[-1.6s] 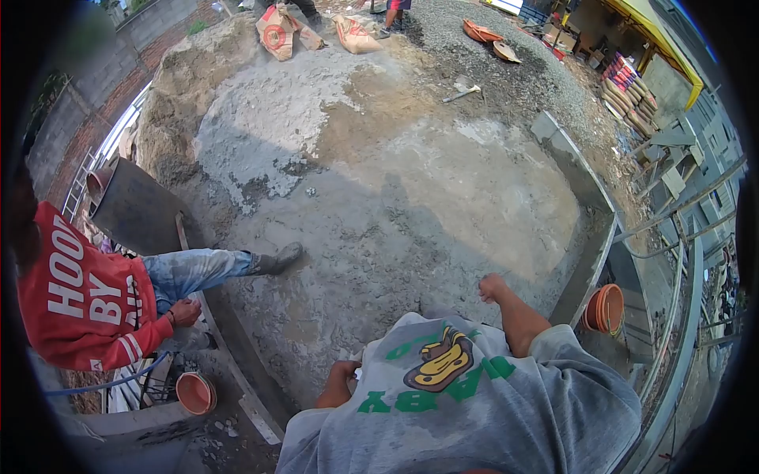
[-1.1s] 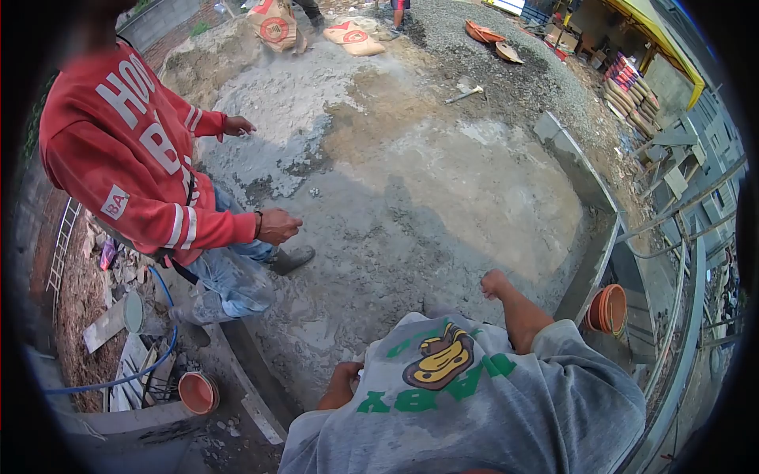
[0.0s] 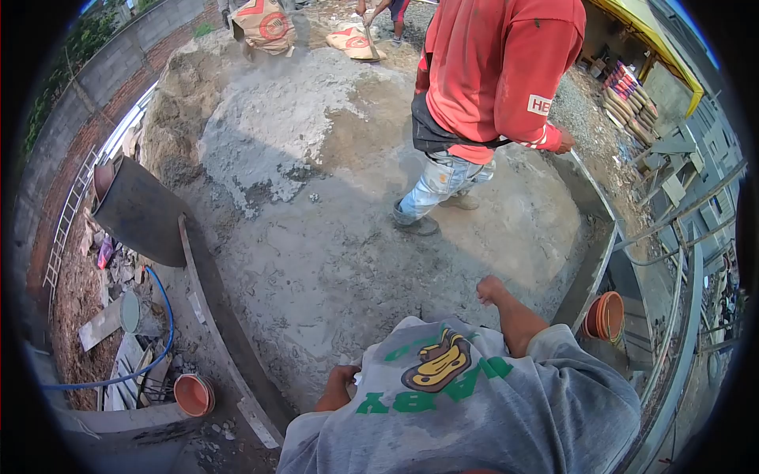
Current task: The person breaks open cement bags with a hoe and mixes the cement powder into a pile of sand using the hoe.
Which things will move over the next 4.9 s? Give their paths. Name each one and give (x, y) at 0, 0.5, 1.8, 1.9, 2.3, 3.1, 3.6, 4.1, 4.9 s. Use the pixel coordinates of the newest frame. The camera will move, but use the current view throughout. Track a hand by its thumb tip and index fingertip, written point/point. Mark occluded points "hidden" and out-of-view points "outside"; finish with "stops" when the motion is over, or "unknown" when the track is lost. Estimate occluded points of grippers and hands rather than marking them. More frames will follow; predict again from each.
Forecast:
wooden-handled hoe: (357, 377) (356, 377) hidden hidden (358, 374) (365, 346) (365, 286) (349, 242) (322, 107)
left hand: (360, 375)/(361, 375) (359, 377)/(360, 378) (362, 369)/(361, 371) (362, 369)/(361, 371) (361, 371)/(361, 374) (369, 350)/(367, 355) (374, 299)/(370, 308) (356, 251)/(353, 255) (327, 112)/(327, 119)
right hand: (481, 297)/(482, 299) (484, 298)/(485, 300) (483, 298)/(484, 300) (484, 297)/(487, 298) (478, 290)/(478, 295) (464, 239)/(463, 243) (480, 226)/(481, 229) (457, 174)/(458, 179) (368, 99)/(369, 104)

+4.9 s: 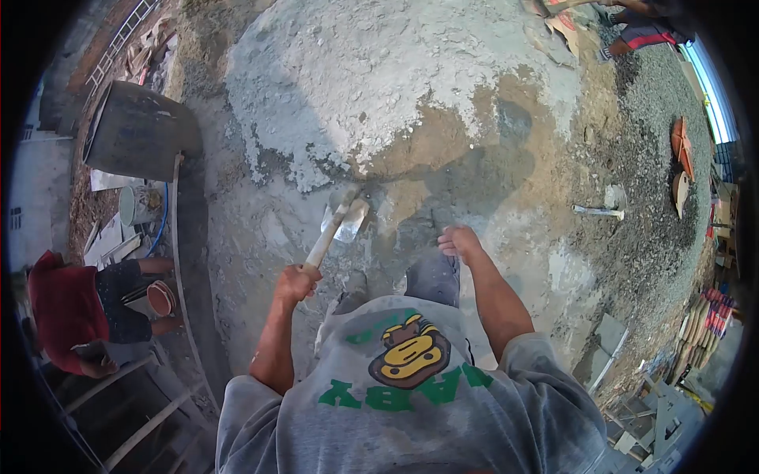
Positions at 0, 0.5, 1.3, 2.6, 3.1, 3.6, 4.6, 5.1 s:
wooden-handled hoe: (332, 229) (450, 145) (413, 148) (388, 173) (394, 247) (438, 101) (414, 228) (412, 113)
left hand: (320, 274)/(315, 280) (430, 256)/(416, 254) (416, 206)/(413, 215) (393, 237)/(391, 251) (369, 335)/(363, 347) (449, 155)/(448, 168) (383, 316)/(375, 323) (421, 156)/(423, 171)
right hand: (447, 226)/(444, 228) (442, 124)/(443, 130) (410, 135)/(411, 135) (386, 164)/(387, 165) (387, 247)/(388, 248) (432, 80)/(434, 81) (405, 220)/(408, 219) (409, 97)/(411, 98)

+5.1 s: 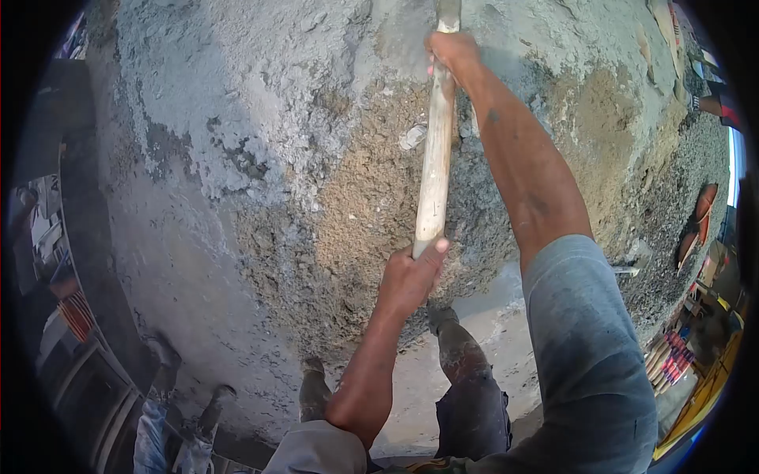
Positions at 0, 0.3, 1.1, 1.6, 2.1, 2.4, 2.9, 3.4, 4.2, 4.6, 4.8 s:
wooden-handled hoe: (442, 89) (419, 197) (625, 113) (536, 190) (399, 382) (316, 400) (396, 343) (413, 312) (388, 329) (339, 394) (366, 424)
elongated gray-brown chunk of debris: hidden hidden hidden hidden hidden hidden hidden hidden (404, 252) (440, 345) (429, 406)
left hand: (450, 239)/(441, 268) (407, 368)/(396, 387) (517, 302)/(496, 294) (513, 337)/(493, 359) (317, 463)/(302, 447) outside/(260, 466) (330, 452)/(320, 434) (362, 450)/(356, 460) (324, 434)/(322, 440) (274, 416)/(275, 420) (313, 437)/(307, 438)
right hand: (435, 44)/(438, 47) (411, 161)/(411, 167) (636, 74)/(631, 81) (521, 161)/(520, 165) (408, 349)/(406, 349) (310, 389)/(310, 390) (388, 324)/(394, 323) (421, 292)/(416, 301) (422, 280)/(422, 263) (434, 415)/(449, 409) (406, 469)/(425, 468)

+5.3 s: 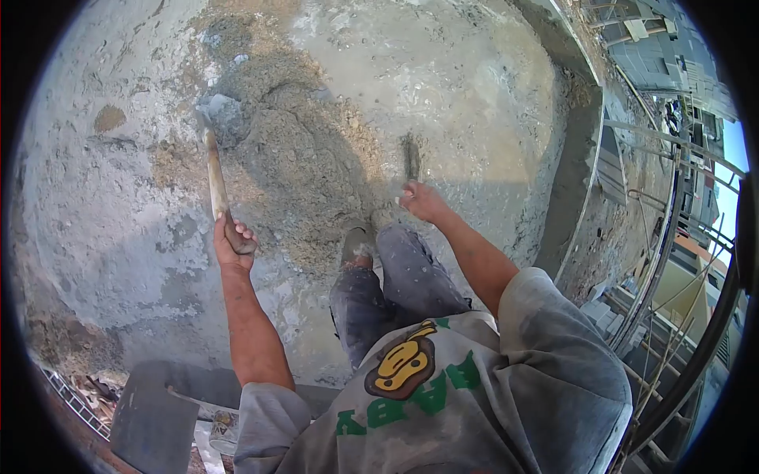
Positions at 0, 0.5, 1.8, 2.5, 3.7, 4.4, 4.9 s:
wooden-handled hoe: (216, 172) (228, 205) (245, 352) (113, 187) (162, 227) (51, 184) (123, 211)
left hand: (220, 214)/(233, 223) (231, 254)/(246, 267) (257, 365)/(267, 372) (77, 260)/(91, 275) (200, 278)/(218, 281) (105, 200)/(118, 198) (147, 235)/(163, 239)
right hand: (399, 200)/(407, 188) (502, 242)/(506, 241) (418, 162)/(420, 159) (135, 168)/(149, 164) (157, 216)/(160, 216) (38, 191)/(41, 186) (123, 203)/(124, 202)

